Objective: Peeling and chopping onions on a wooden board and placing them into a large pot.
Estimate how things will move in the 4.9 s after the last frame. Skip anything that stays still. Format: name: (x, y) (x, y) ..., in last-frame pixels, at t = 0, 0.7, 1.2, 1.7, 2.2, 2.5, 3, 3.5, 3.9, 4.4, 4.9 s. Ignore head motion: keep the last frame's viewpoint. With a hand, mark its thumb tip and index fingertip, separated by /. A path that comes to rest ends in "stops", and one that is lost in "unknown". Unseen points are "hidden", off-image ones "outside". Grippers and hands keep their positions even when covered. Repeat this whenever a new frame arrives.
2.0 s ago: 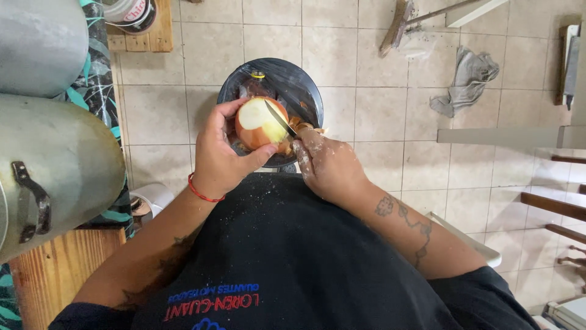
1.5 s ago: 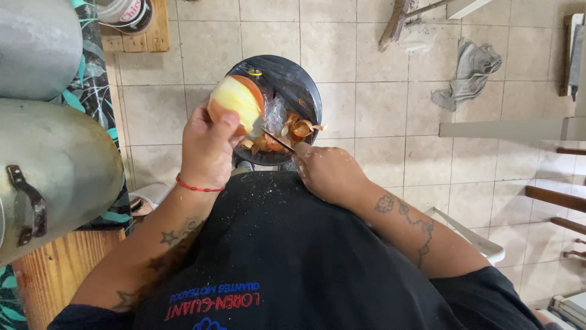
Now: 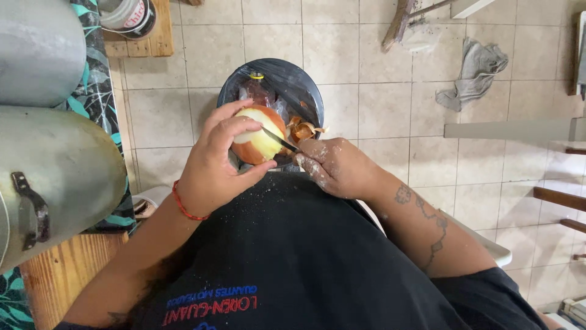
onion: (258, 134) (254, 132) (259, 140) (265, 141) (281, 144) (280, 141) (282, 140) (277, 137) (279, 141) (286, 128) (294, 128)
small kitchen knife: (285, 144) (287, 142) (286, 148) (286, 144) (304, 110) (306, 112) (303, 112) (300, 112) (300, 118) (318, 111) (306, 110)
outer onion layer with skin: hidden hidden hidden hidden hidden hidden hidden hidden (243, 139) (246, 140) (261, 140)
left hand: (276, 160)/(259, 123) (271, 160)/(244, 124) (272, 173)/(261, 134) (273, 171)/(262, 140) (286, 172)/(275, 136) (285, 163)/(272, 148) (282, 151)/(266, 153) (267, 148)/(264, 117) (250, 135)/(253, 121) (248, 135)/(247, 117) (272, 156)/(261, 117)
right hand: (303, 159)/(303, 159) (304, 163)/(309, 154) (305, 163)/(293, 146) (305, 154)/(299, 151) (284, 145)/(282, 126) (284, 135)/(283, 128) (281, 128)/(281, 128) (272, 144)/(281, 124) (280, 147)/(274, 129) (298, 116)/(294, 114) (278, 140)/(295, 114)

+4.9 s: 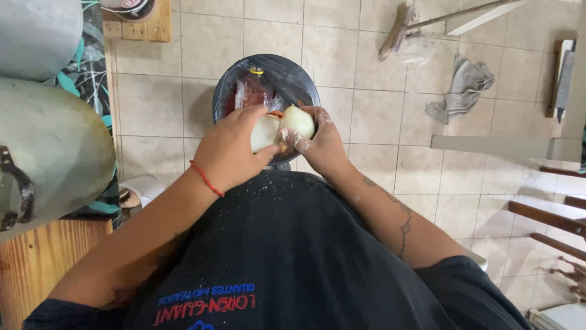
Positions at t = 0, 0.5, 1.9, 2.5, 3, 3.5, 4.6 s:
onion: (298, 125) (291, 134) (287, 142) (285, 141) (284, 142) (290, 138) (291, 126)
small kitchen knife: (311, 107) (299, 105) (291, 108) (289, 108) (288, 109) (298, 104) (310, 103)
outer onion layer with skin: (265, 133) (263, 132) hidden hidden (244, 167) (252, 160) (254, 164)
left hand: (275, 150)/(267, 110) (273, 152)/(274, 125) (273, 143)/(275, 129) (276, 139)/(268, 133) (274, 135)/(263, 127) (273, 122)/(263, 121) (273, 125)/(262, 119)
right hand: (281, 134)/(299, 111) (273, 147)/(296, 113) (278, 165)/(283, 126) (275, 164)/(287, 125) (276, 165)/(284, 124) (279, 161)/(288, 119) (281, 130)/(292, 114)

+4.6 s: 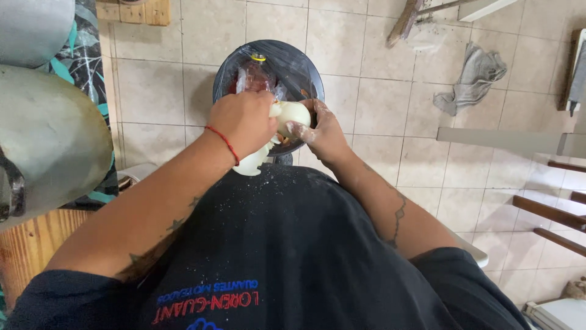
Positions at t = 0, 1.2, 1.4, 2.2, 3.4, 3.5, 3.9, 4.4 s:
onion: (292, 119) (321, 128) (313, 131) (294, 148) (43, 295) (39, 299) (44, 293) (34, 308)
small kitchen knife: (313, 95) (341, 102) (333, 104) hidden (66, 283) (58, 292) (53, 290) (80, 266)
outer onion layer with skin: (254, 158) (282, 141) (282, 141) hidden hidden hidden hidden hidden
left hand: (274, 118)/(263, 112) (257, 77)/(294, 108) (277, 116)/(288, 113) (279, 134)/(294, 136) (67, 289)/(18, 301) (62, 296)/(21, 307) (67, 290)/(31, 300) (54, 305)/(19, 311)
right hand: (282, 124)/(294, 107) (316, 137)/(327, 114) (314, 133)/(317, 116) (292, 159)/(300, 126) (94, 289)/(100, 276) (76, 298)/(84, 283) (78, 296)/(85, 282) (101, 280)/(102, 263)

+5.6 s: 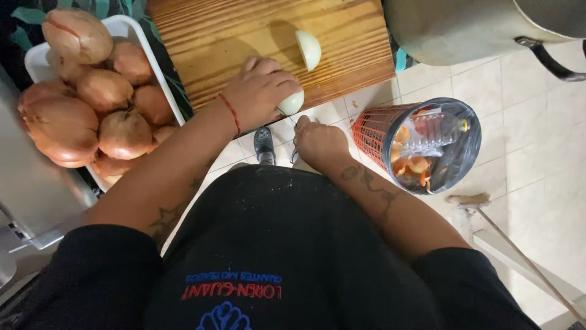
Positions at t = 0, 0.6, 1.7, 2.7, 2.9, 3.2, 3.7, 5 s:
small kitchen knife: (293, 119) (294, 116) hidden (308, 100) (308, 101) (306, 106) (316, 104) hidden
left hand: (276, 113)/(296, 89) (275, 100)/(293, 93) (277, 96)/(304, 94) (274, 97)/(293, 87) (280, 88)/(307, 91) (290, 118)/(299, 93) (293, 105)/(282, 74) (292, 109)/(276, 83)
right hand: (304, 132)/(309, 131) (305, 129)/(309, 127) (308, 120)/(318, 104) (310, 118)/(321, 115) (309, 117)/(320, 115) (311, 122)/(320, 123) (320, 129)/(324, 123) (297, 132)/(307, 130)

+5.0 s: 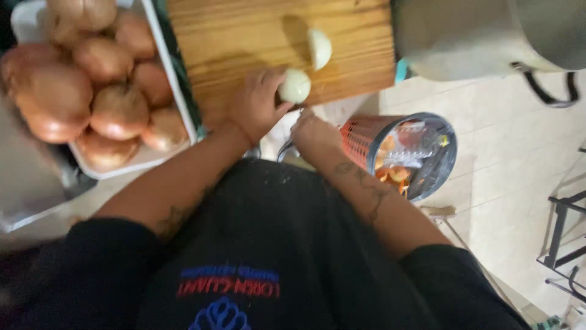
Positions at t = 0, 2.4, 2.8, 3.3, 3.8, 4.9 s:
onion: (293, 86) hidden (462, 1) hidden hidden hidden
small kitchen knife: hidden (405, 130) (401, 124) (318, 116) hidden (312, 100)
peeled onion half: (319, 49) (319, 49) (294, 69) (305, 90) (303, 92) (301, 97)
right hand: (295, 129)/(306, 127) (406, 162)/(402, 158) (407, 155)/(402, 153) (339, 134)/(342, 133) (319, 120)/(325, 118) (329, 117)/(329, 117)

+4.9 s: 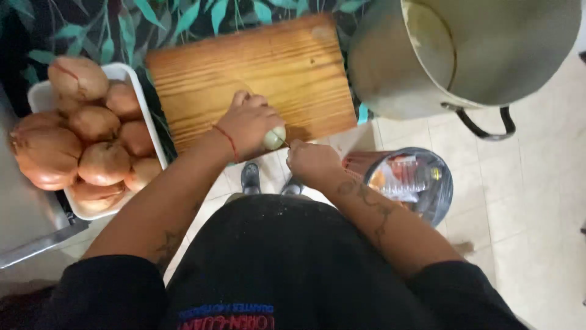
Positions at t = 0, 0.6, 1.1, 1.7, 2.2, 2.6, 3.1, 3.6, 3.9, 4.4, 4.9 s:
small kitchen knife: (281, 139) (289, 139) (289, 135) (289, 131) (294, 137) (300, 130) (290, 137) (279, 128) (284, 143) (270, 133) (291, 129)
peeled onion half: (273, 137) (273, 135) (273, 137) (272, 134) (272, 134) (275, 123) stops
left hand: (276, 136)/(273, 125) (270, 130)/(275, 126) (270, 132)/(278, 127) (266, 143)/(282, 119) (271, 146)/(279, 128) (281, 142)/(273, 109) (285, 141)/(266, 115) (281, 141)/(264, 118) (278, 138)/(264, 119) (273, 139)/(261, 123) (273, 138)/(260, 118)
right hand: (297, 153)/(300, 153) (300, 151)/(305, 147) (299, 148)/(305, 147) (291, 147)/(300, 147) (307, 153)/(312, 153) (309, 158)/(315, 159) (293, 158)/(298, 155) (290, 157)/(296, 156) (284, 156)/(292, 159) (275, 154)/(284, 162) (297, 159)/(304, 156)

